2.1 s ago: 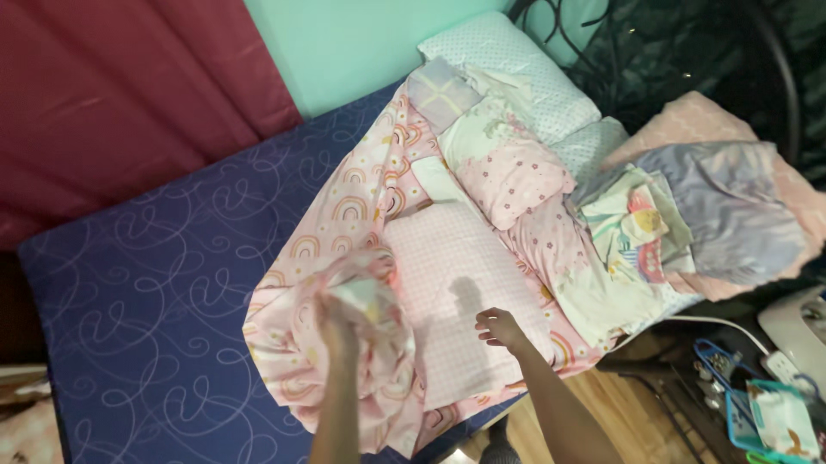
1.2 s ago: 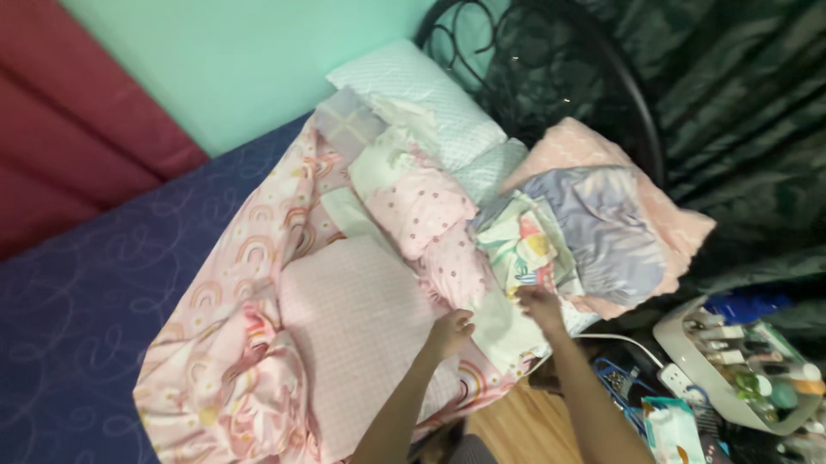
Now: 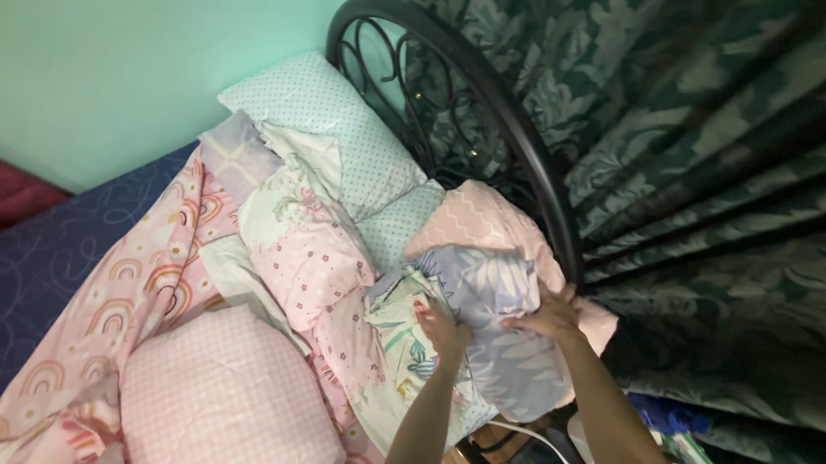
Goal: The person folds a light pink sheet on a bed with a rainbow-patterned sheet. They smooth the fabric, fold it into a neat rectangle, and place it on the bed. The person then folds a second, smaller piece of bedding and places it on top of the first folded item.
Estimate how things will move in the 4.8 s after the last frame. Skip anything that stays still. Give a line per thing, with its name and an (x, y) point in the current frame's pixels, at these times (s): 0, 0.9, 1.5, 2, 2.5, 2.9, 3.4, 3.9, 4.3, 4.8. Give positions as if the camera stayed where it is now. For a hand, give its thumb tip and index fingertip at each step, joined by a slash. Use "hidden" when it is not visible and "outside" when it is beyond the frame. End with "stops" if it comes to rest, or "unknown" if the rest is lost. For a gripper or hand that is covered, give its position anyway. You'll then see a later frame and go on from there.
bundle of peach blanket and lavender and floral linens: (490, 290) (462, 307) (336, 328) outside outside outside outside outside outside outside
left hand: (460, 327)/(428, 299) (433, 331)/(436, 317) (306, 375)/(312, 351) outside outside outside outside outside outside outside
right hand: (507, 328)/(537, 276) (480, 336)/(482, 305) (346, 412)/(345, 360) outside outside outside outside outside outside outside

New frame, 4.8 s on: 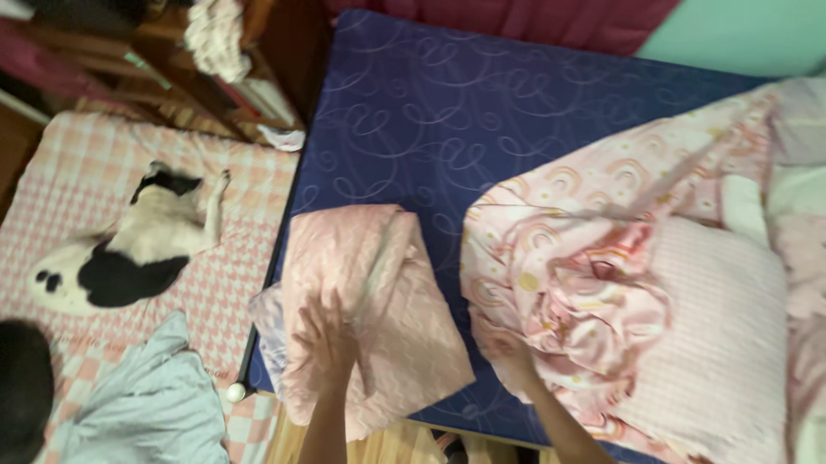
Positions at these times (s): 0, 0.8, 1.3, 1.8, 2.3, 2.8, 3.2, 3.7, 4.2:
bundle of peach blanket and lavender and floral linens: (364, 316) (456, 409) stops
striped pillow in pink and cream floral pillowcase: (809, 329) (809, 329) (809, 329) (809, 329) (809, 329) outside outside (725, 385) (591, 373)
left hand: (345, 328)/(333, 293) (666, 423)/(671, 392) outside outside/(803, 457) outside outside outside outside (595, 376)/(618, 364)
right hand: (487, 344)/(483, 333) (744, 453)/(738, 437) outside outside outside outside outside outside (675, 455)/(696, 382)

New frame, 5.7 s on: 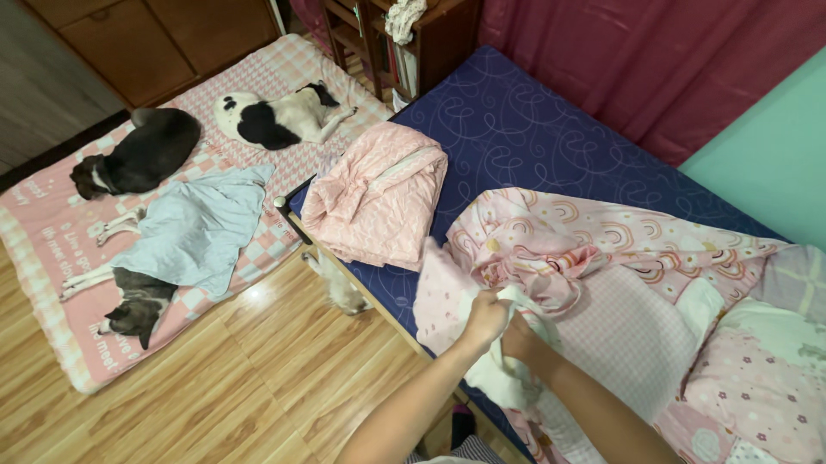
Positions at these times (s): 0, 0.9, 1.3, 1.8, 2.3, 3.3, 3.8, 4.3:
striped pillow in pink and cream floral pillowcase: (484, 329) (503, 348) (519, 328) (528, 325) (509, 309) (502, 347) (505, 335) (509, 324)
left hand: (504, 300)/(507, 297) (471, 326)/(464, 306) (465, 366)/(460, 352) (480, 374)/(476, 357) (443, 265)/(452, 249) (481, 268)/(494, 276) (452, 286)/(466, 285) (455, 274)/(463, 254)
right hand: (482, 326)/(477, 322) (512, 326)/(515, 311) (548, 304)/(553, 304) (572, 301)/(569, 295) (565, 328)/(559, 315) (540, 298)/(535, 309) (550, 300)/(529, 301) (564, 307)/(548, 308)

